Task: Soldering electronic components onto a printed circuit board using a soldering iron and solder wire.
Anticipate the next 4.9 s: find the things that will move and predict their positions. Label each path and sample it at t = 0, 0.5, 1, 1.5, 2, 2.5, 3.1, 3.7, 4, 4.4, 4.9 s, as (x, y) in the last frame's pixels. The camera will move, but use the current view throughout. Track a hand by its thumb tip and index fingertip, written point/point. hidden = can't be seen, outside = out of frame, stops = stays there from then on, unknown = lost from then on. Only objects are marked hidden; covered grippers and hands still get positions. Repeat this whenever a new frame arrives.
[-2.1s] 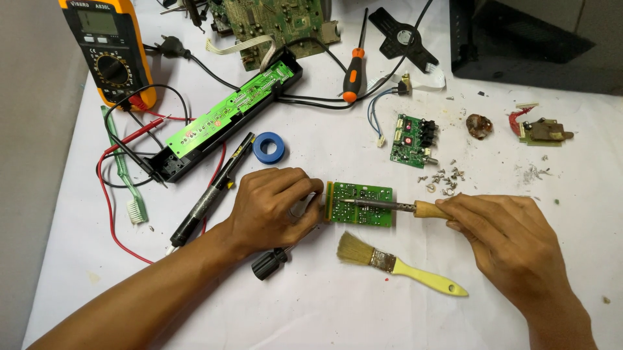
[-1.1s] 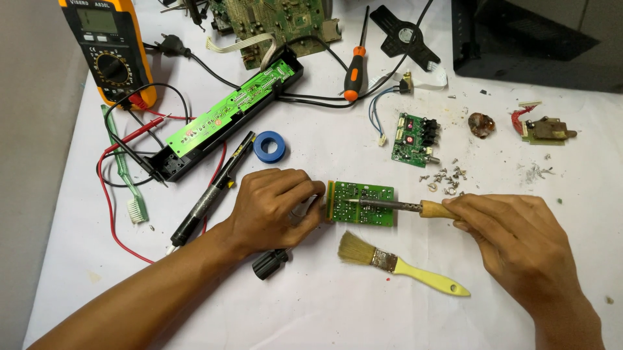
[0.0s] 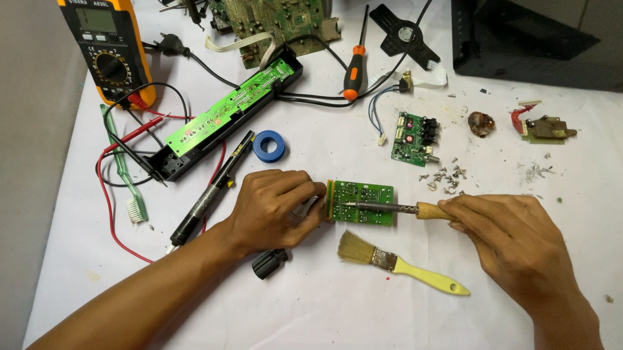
soldering iron with wooden handle: (419, 210) (421, 210) (417, 210) (419, 210) (421, 211) (416, 212) (419, 211) (424, 209) (427, 208) (558, 161) (514, 168)
thin solder wire: (326, 203) (326, 203) (325, 203) (326, 203) (326, 203) (326, 204) (326, 204) (323, 200) (322, 199) (310, 169) (311, 182)
left hand: (321, 198)/(321, 196) (321, 195)/(320, 194) (320, 197)/(320, 196) (321, 197)/(321, 196) (320, 201)/(322, 197) (320, 201)/(323, 197) (318, 201)/(322, 198) (318, 197)/(321, 194) (315, 198)/(320, 194) (305, 171)/(305, 169) (308, 183)/(306, 183)
right hand: (457, 221)/(446, 204) (457, 221)/(447, 205) (456, 219)/(445, 204) (457, 220)/(447, 204) (458, 221)/(449, 206) (453, 223)/(444, 207) (456, 222)/(448, 207) (464, 219)/(453, 204) (467, 217)/(457, 201) (578, 191)/(588, 182) (531, 188)/(551, 175)

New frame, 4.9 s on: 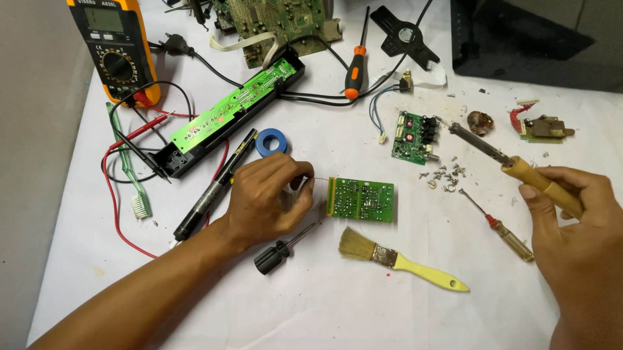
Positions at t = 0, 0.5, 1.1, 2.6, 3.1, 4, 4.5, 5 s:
soldering iron with wooden handle: (512, 165) (561, 157) (444, 206) (419, 217) (422, 217) (439, 207) (456, 200) (488, 201)
thin solder wire: (313, 178) (314, 162) (323, 201) (326, 202) (326, 200) (328, 192) (332, 190) (332, 189)
left hand: (310, 179)/(308, 179) (310, 164)/(305, 160) (322, 199)/(321, 197) (326, 200)/(324, 198) (327, 200)/(325, 197) (327, 193)/(324, 188) stops
right hand: (529, 185)/(549, 172) (568, 178)/(580, 169) (467, 217)/(478, 202) (443, 229)/(448, 212) (445, 226)/(453, 211) (462, 216)/(473, 203) (480, 211)/(495, 200) (520, 213)/(526, 199)

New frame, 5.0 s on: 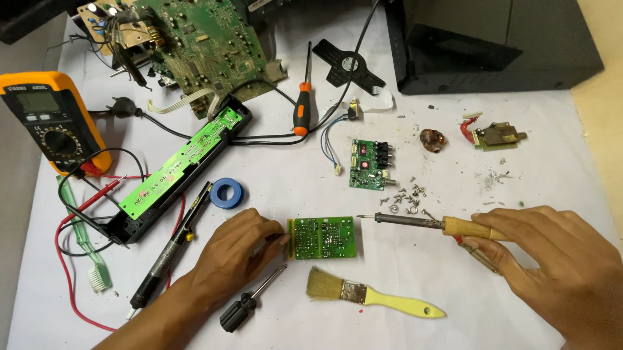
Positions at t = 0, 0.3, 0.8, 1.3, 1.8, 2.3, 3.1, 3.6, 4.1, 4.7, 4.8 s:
soldering iron with wooden handle: (445, 226) (451, 226) (452, 223) (449, 223) (446, 223) (446, 224) (433, 228) (426, 220) (428, 219) (427, 225) (429, 226)
thin solder wire: (288, 234) (284, 232) (284, 230) (275, 218) (268, 208) (269, 208) (269, 206) (284, 219) (284, 220) (281, 223) (283, 225)
left hand: (288, 239)/(282, 231) (281, 237)/(279, 230) (283, 235)/(278, 227) (271, 220)/(267, 215) (264, 212)/(263, 206) (267, 213)/(265, 205) (266, 211)/(262, 207) (278, 223)/(276, 218) (277, 223)/(276, 218) (278, 228)/(277, 223) (280, 230)/(280, 224)
right hand: (477, 235)/(480, 220) (482, 234)/(485, 220) (480, 230)/(486, 216) (478, 230)/(485, 217) (478, 233)/(483, 216) (479, 235)/(482, 217) (459, 239)/(471, 223) (453, 229)/(465, 218) (454, 229)/(467, 218) (454, 236)/(465, 219) (456, 236)/(466, 219)

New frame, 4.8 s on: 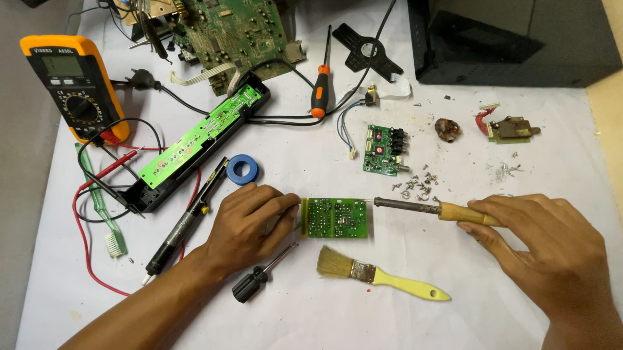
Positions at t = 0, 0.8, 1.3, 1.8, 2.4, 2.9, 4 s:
soldering iron with wooden handle: (441, 211) (439, 218) (444, 229) (441, 231) (436, 229) stops
right hand: (467, 222)/(479, 206) (463, 227)/(476, 212) (472, 238)/(479, 221) (468, 241)/(474, 222) (465, 238)/(472, 223) stops

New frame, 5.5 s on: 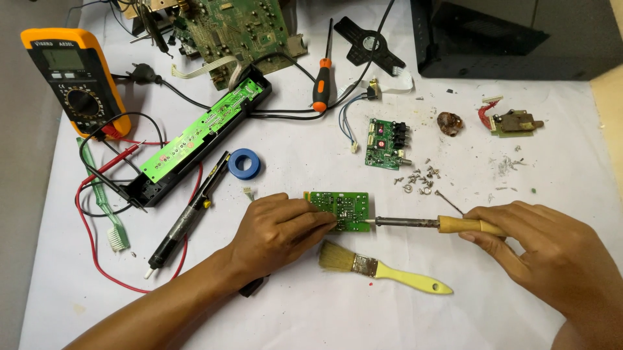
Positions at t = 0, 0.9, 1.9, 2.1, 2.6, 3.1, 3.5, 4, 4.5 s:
soldering iron with wooden handle: (440, 224) (438, 224) (438, 225) (438, 225) (438, 226) (439, 224) (482, 196) (532, 165) (513, 157)
thin solder wire: (338, 222) (338, 220) (338, 221) (338, 222) (334, 218) (333, 217) (324, 206) (310, 197) (311, 201)
left hand: (331, 224)/(333, 218) (332, 224)/(332, 217) (331, 224)/(332, 218) (331, 223)/(333, 217) (328, 220)/(329, 214) (328, 220)/(327, 213) (321, 209)/(318, 204) (307, 202)/(305, 197) (308, 204)/(306, 200)
right hand: (471, 236)/(477, 214) (469, 239)/(473, 213) (467, 237)/(473, 216) (467, 237)/(473, 217) (467, 237)/(473, 215) (468, 237)/(476, 215) (510, 209)/(520, 194) (552, 181)/(569, 173) (534, 173)/(550, 170)

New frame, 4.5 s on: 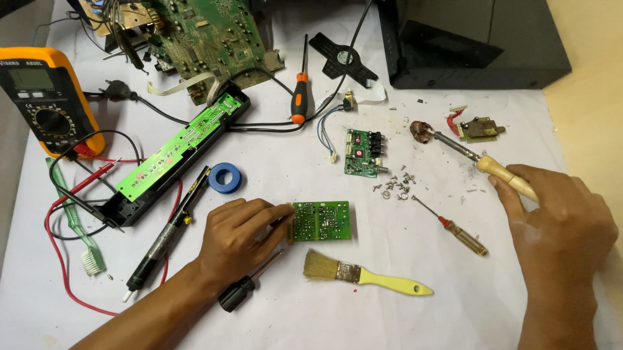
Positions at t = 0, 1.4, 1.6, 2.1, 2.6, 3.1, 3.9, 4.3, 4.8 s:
soldering iron with wooden handle: (481, 161) (427, 206) (416, 224) (415, 229) (413, 231) (413, 231) (414, 229) (414, 229) (418, 226)
thin solder wire: (294, 212) (301, 225) (306, 227) (311, 228) (315, 230) (318, 231) (316, 228) (312, 223) (309, 222)
left hand: (291, 215)/(289, 212) (297, 226)/(296, 222) (301, 230)/(301, 224) (306, 232)/(307, 225) (308, 232)/(308, 225) (310, 234)/(312, 226) (310, 232)/(311, 224) (306, 227)/(307, 220) (304, 226)/(305, 220)
right hand: (501, 176)/(514, 173) (455, 221)/(465, 202) (441, 236)/(449, 221) (441, 242)/(447, 224) (438, 242)/(445, 226) (438, 242)/(445, 226) (438, 241)/(444, 225) (438, 241)/(444, 225) (443, 236)/(448, 220)

